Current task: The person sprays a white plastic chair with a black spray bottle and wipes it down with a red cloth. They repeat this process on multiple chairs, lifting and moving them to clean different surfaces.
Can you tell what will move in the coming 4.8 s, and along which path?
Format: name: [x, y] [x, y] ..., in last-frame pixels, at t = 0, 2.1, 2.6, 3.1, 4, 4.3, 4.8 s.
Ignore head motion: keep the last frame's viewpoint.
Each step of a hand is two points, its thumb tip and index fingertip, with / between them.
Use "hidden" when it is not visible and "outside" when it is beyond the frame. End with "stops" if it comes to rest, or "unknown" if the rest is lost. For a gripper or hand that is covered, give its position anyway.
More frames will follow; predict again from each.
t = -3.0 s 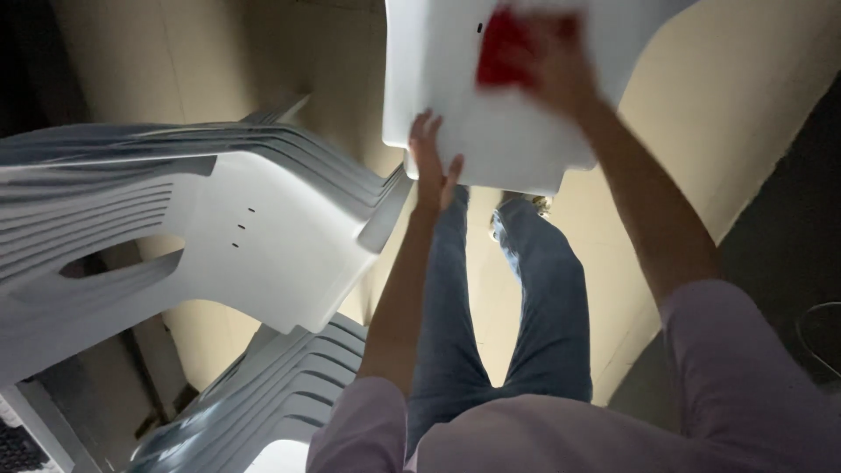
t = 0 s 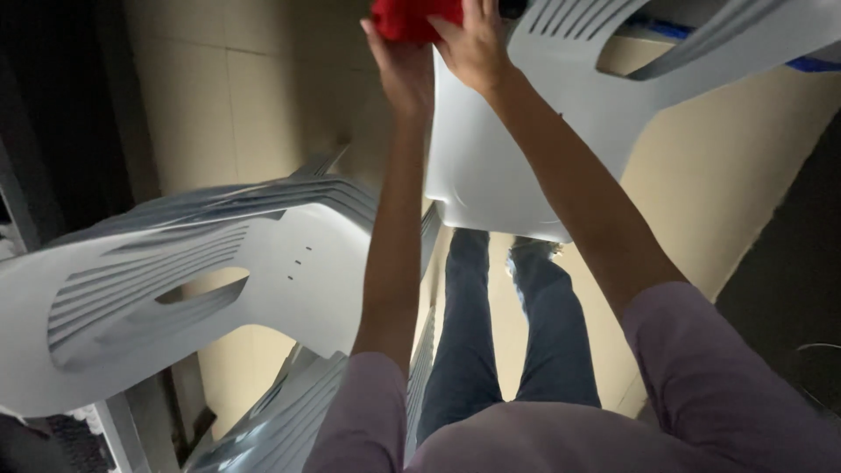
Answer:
red cloth: [414, 18] hidden outside outside [574, 68] [583, 88] [547, 148]
left hand: [363, 31]/outside [448, 5]/outside [475, 16]/outside [483, 34]/[474, 4] [524, 54]/[524, 27] [516, 94]/[515, 72] [476, 143]/[459, 123]

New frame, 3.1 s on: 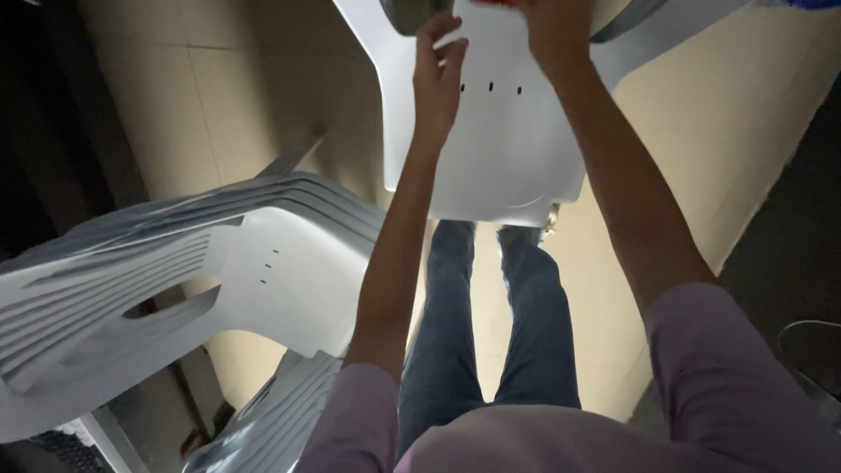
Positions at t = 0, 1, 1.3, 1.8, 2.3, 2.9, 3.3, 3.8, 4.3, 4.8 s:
red cloth: [497, 3] [552, 79] [564, 96] [528, 162] outside outside stops
white plastic chair: [491, 88] [491, 88] [491, 88] [491, 88] [491, 88] [491, 88] [491, 88] [585, 84] [577, 65] [583, 55]
left hand: [460, 43]/[448, 14] [505, 62]/[501, 35] [502, 100]/[499, 77] [469, 149]/[450, 129] [687, 167]/[684, 124] [707, 133]/[730, 102] [580, 134]/[580, 116] [471, 121]/[434, 112] [469, 122]/[436, 114] [468, 113]/[433, 106]

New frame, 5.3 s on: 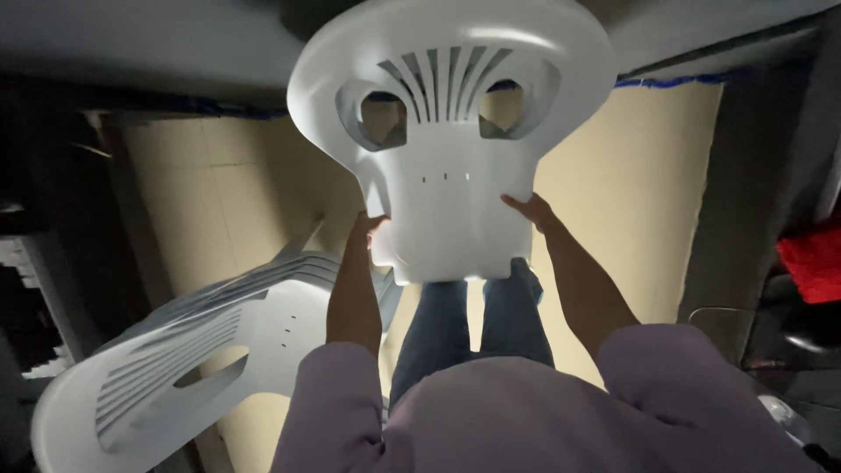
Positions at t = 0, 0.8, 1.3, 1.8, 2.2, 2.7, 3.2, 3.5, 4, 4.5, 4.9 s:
white plastic chair: [445, 176] [434, 196] [415, 266] [259, 300] [211, 266] [257, 215] [278, 202] [274, 207] [266, 265] stops
left hand: [399, 218]/[367, 209] [370, 245]/[347, 239] [356, 333]/[338, 318] [262, 374]/[256, 365] [247, 327]/[246, 329] [278, 279]/[277, 286] [295, 261]/[290, 271] [309, 261]/[300, 266] [321, 246]/[309, 237] [446, 201]/[442, 182] [572, 104]/[576, 87]
right hand: [502, 198]/[513, 192] [513, 226]/[528, 217] [537, 243]/[557, 222] [362, 235]/[388, 207] [271, 210]/[300, 190] [314, 158]/[347, 140] [322, 157]/[345, 147] [331, 170]/[330, 149] [321, 224]/[316, 197] [469, 194]/[478, 168] [578, 116]/[595, 86]

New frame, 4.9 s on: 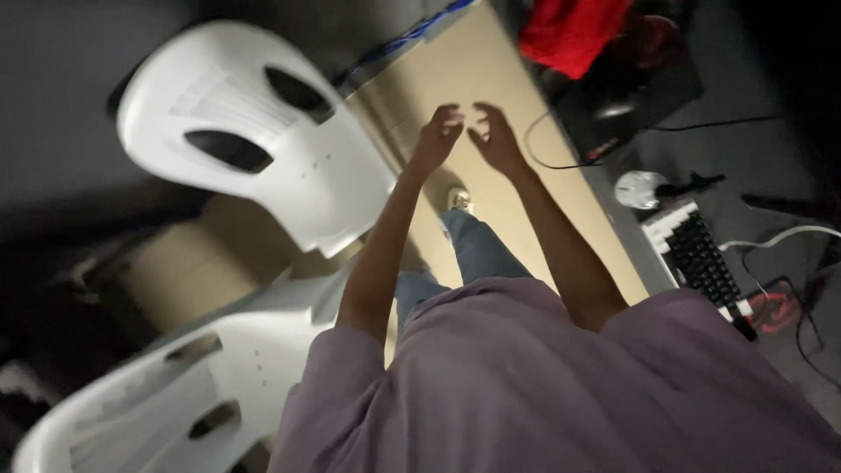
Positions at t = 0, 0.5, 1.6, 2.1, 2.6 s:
red cloth: [573, 29] outside [541, 137] [557, 168] [572, 157]
spray bottle with black trigger: [648, 189] [648, 189] [648, 189] [623, 188] [606, 187]
left hand: [458, 125]/[458, 109] [503, 10]/outside [523, 115]/[532, 120] [560, 152]/[562, 164] [575, 145]/[578, 148]
right hand: [468, 133]/[475, 105] [533, 15]/[564, 0] [557, 147]/[569, 151] [592, 194]/[630, 201] [602, 174]/[646, 188]

